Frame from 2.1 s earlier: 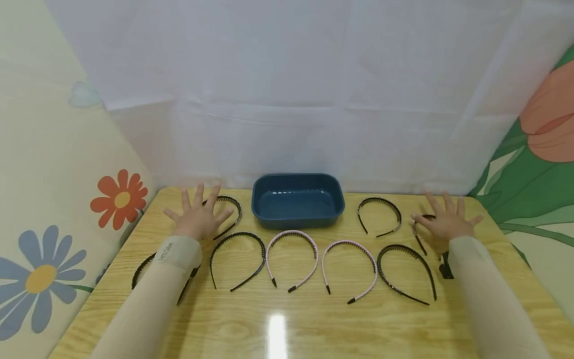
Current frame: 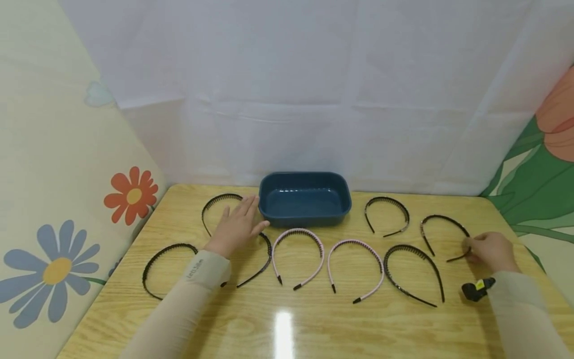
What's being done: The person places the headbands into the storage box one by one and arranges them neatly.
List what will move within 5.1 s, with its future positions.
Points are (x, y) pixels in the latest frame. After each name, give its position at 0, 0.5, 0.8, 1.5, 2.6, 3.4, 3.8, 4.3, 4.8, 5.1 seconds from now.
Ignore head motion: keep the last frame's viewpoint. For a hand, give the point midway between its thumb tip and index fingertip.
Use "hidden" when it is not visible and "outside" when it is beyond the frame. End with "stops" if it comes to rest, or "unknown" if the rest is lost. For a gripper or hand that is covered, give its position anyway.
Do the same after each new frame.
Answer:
black toothed headband: (446, 237) (447, 238) (447, 238) (445, 236) (439, 222) (415, 210) (403, 208) (384, 200) (360, 195) (345, 195)
right hand: (446, 242) (449, 244) (450, 243) (448, 241) (440, 222) (417, 209) (406, 203) (385, 198) (362, 194) (348, 193)

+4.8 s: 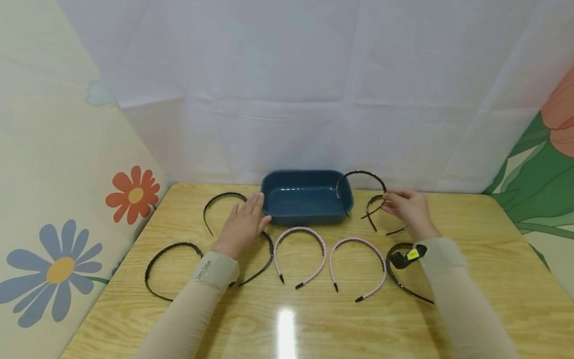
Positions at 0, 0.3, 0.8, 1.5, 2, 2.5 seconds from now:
black toothed headband: (362, 193) (347, 194) (329, 187) (309, 183) (296, 188) hidden
right hand: (364, 192) (350, 192) (332, 185) (311, 185) (298, 186) unknown

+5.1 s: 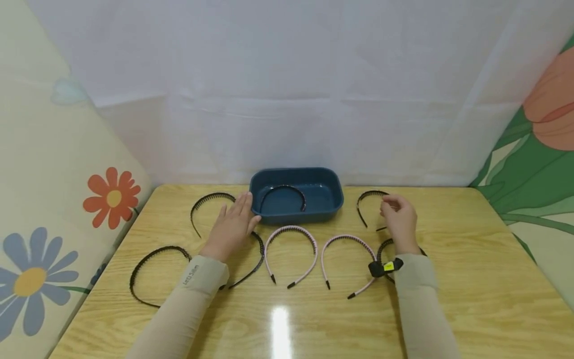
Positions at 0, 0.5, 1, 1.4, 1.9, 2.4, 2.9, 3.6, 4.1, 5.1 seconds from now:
black toothed headband: (378, 209) (378, 209) (380, 210) (379, 210) (380, 213) (382, 214) (379, 215) (377, 210) (375, 200) (344, 184)
right hand: (363, 199) (381, 202) (385, 212) (380, 215) (381, 215) (383, 214) (378, 214) (378, 209) (378, 199) (347, 187)

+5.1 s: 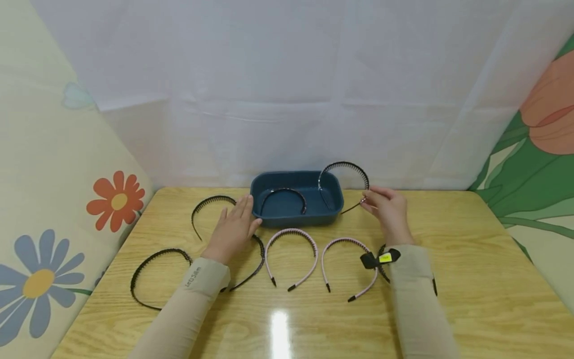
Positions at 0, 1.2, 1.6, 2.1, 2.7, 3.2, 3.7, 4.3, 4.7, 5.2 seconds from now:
black toothed headband: (343, 186) (313, 189) (309, 191) (312, 194) (311, 200) stops
right hand: (347, 190) (315, 189) (310, 189) (307, 190) (311, 189) (313, 193) (320, 203) (345, 216) (360, 228) (377, 235)

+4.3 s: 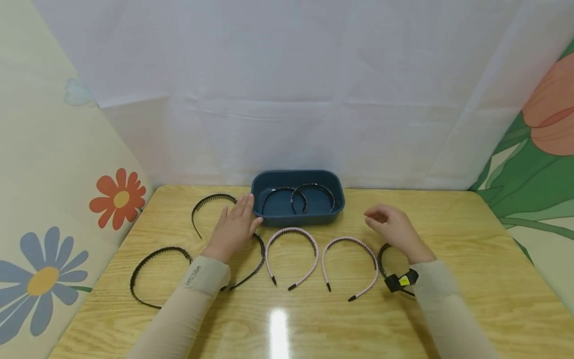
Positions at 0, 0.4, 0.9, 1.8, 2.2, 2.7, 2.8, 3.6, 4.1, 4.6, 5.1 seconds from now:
black toothed headband: (406, 269) (406, 269) (406, 269) (407, 266) (407, 266) (405, 265) (405, 264) (407, 252) (403, 236) (397, 223) (385, 217)
right hand: (346, 216) (361, 227) (378, 235) (400, 242) (404, 253) (405, 254) (405, 254) (408, 242) (405, 229) (399, 217) (387, 214)

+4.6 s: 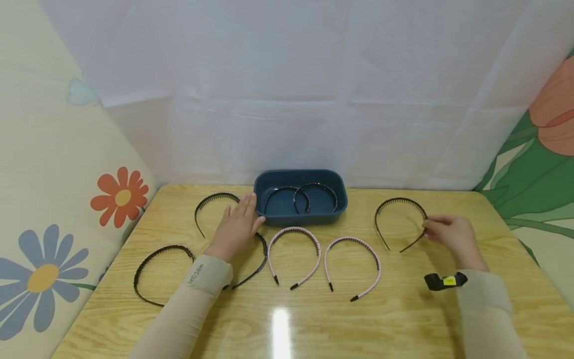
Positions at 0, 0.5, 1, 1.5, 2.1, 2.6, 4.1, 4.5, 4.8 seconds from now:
black toothed headband: (401, 223) (388, 217) (372, 213) (354, 207) (331, 198) (315, 194) (285, 189) stops
right hand: (403, 218) (390, 214) (374, 210) (356, 204) (335, 197) (318, 194) (286, 188) stops

